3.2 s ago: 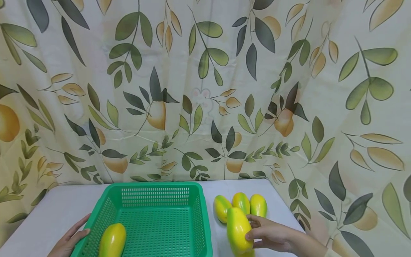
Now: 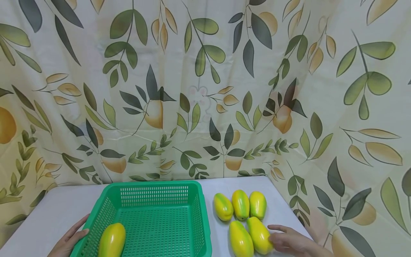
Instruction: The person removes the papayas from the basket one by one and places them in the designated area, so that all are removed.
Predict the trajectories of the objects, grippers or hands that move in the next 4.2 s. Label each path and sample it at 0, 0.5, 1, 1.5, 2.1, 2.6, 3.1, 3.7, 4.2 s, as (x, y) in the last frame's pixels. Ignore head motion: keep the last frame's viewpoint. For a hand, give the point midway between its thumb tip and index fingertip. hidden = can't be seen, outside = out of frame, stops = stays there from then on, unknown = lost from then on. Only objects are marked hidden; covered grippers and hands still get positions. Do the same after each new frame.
right hand: (276, 232) (262, 202) (211, 197) (175, 208) (147, 221) (133, 226) (128, 229) (127, 232) (123, 236)

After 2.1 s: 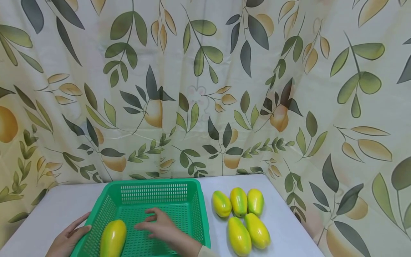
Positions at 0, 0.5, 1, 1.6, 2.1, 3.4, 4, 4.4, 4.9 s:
yellow-green papaya: (113, 239) (113, 239) (113, 239) (113, 239) (112, 240) (117, 235) (130, 232) (143, 227) (153, 226)
right hand: (147, 218) (134, 222) (129, 225) (128, 228) (125, 232) (131, 226) (144, 219) (156, 215) (167, 215)

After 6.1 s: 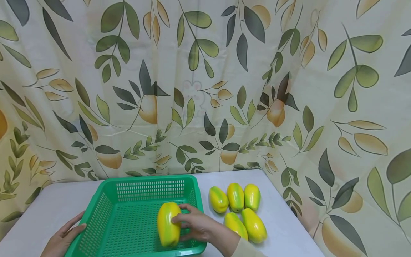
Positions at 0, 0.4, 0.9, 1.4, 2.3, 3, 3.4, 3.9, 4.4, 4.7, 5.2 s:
yellow-green papaya: (169, 224) (174, 224) (181, 224) (192, 222) (219, 216) (239, 212) (248, 208) (256, 204) (265, 207) (268, 209) (271, 214)
right hand: (181, 213) (187, 211) (193, 210) (205, 207) (231, 204) (250, 200) (259, 196) (267, 194) (276, 198) (279, 202) (281, 207)

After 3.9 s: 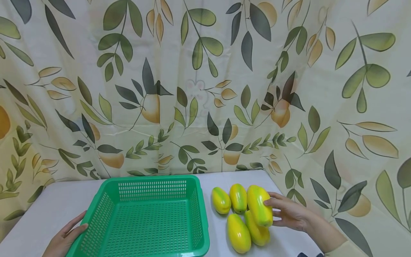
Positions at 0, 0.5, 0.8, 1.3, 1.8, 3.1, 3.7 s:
yellow-green papaya: (260, 206) (269, 209) (272, 212) (274, 217) (275, 220) (274, 226) (274, 227)
right hand: (271, 196) (280, 200) (283, 204) (286, 209) (285, 212) (284, 217) (285, 217)

